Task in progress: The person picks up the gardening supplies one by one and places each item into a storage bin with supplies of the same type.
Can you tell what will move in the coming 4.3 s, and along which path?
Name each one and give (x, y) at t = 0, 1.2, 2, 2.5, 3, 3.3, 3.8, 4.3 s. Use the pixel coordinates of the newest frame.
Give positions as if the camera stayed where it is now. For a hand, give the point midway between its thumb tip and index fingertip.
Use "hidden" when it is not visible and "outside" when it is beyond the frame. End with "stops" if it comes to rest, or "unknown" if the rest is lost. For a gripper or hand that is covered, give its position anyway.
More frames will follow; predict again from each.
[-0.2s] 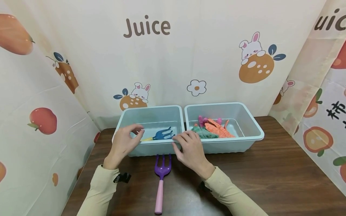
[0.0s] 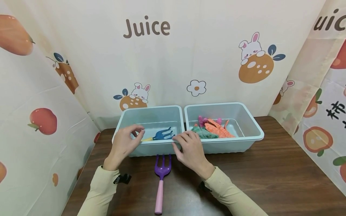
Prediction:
left hand: (143, 131) (145, 142) (144, 148) (147, 155) (153, 165) (156, 169) (159, 173) (160, 174)

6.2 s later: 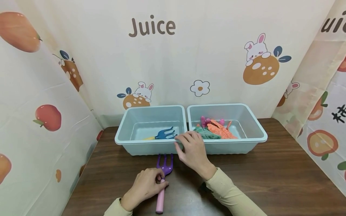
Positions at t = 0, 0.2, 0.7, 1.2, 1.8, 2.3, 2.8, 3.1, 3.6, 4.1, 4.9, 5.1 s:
purple hand rake with pink handle: (163, 177) (163, 177) (163, 178) (163, 176) (162, 175) (160, 174) (159, 174) (157, 173) (156, 172) (155, 172) stops
left hand: (166, 185) (165, 185) (164, 185) (162, 181) (162, 180) (160, 179) (159, 178) (158, 178) (156, 177) (155, 177) (154, 176) (153, 175)

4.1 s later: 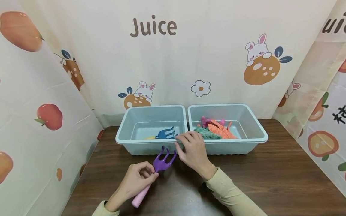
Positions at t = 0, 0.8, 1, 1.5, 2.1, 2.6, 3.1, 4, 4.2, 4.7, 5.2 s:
purple hand rake with pink handle: (156, 172) (155, 171) (153, 170) (153, 170) (155, 171) (153, 170) (152, 168) (152, 159) (151, 156) (149, 150) (149, 148)
left hand: (156, 176) (154, 176) (153, 175) (153, 174) (154, 176) (152, 175) (152, 172) (152, 164) (151, 162) (148, 155) (148, 152)

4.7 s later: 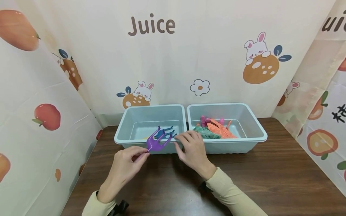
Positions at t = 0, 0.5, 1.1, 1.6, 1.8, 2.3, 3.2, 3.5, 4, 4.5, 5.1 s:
purple hand rake with pink handle: (148, 150) (148, 148) (144, 142) (143, 137) (144, 136) (143, 130) (144, 125) (145, 124) (145, 121) (146, 119) (147, 117)
left hand: (147, 155) (147, 152) (143, 146) (142, 140) (142, 138) (142, 131) (143, 126) (143, 125) (144, 123) (145, 120) (145, 118)

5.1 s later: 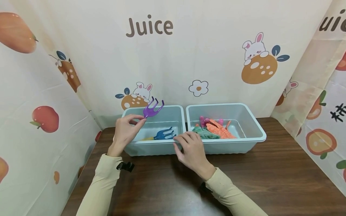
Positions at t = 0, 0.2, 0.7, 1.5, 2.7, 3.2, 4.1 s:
purple hand rake with pink handle: (145, 118) (145, 117) (150, 123) (151, 124) (152, 130) (153, 137) (153, 137)
left hand: (144, 119) (144, 119) (149, 125) (152, 126) (152, 130) (151, 131) (148, 122)

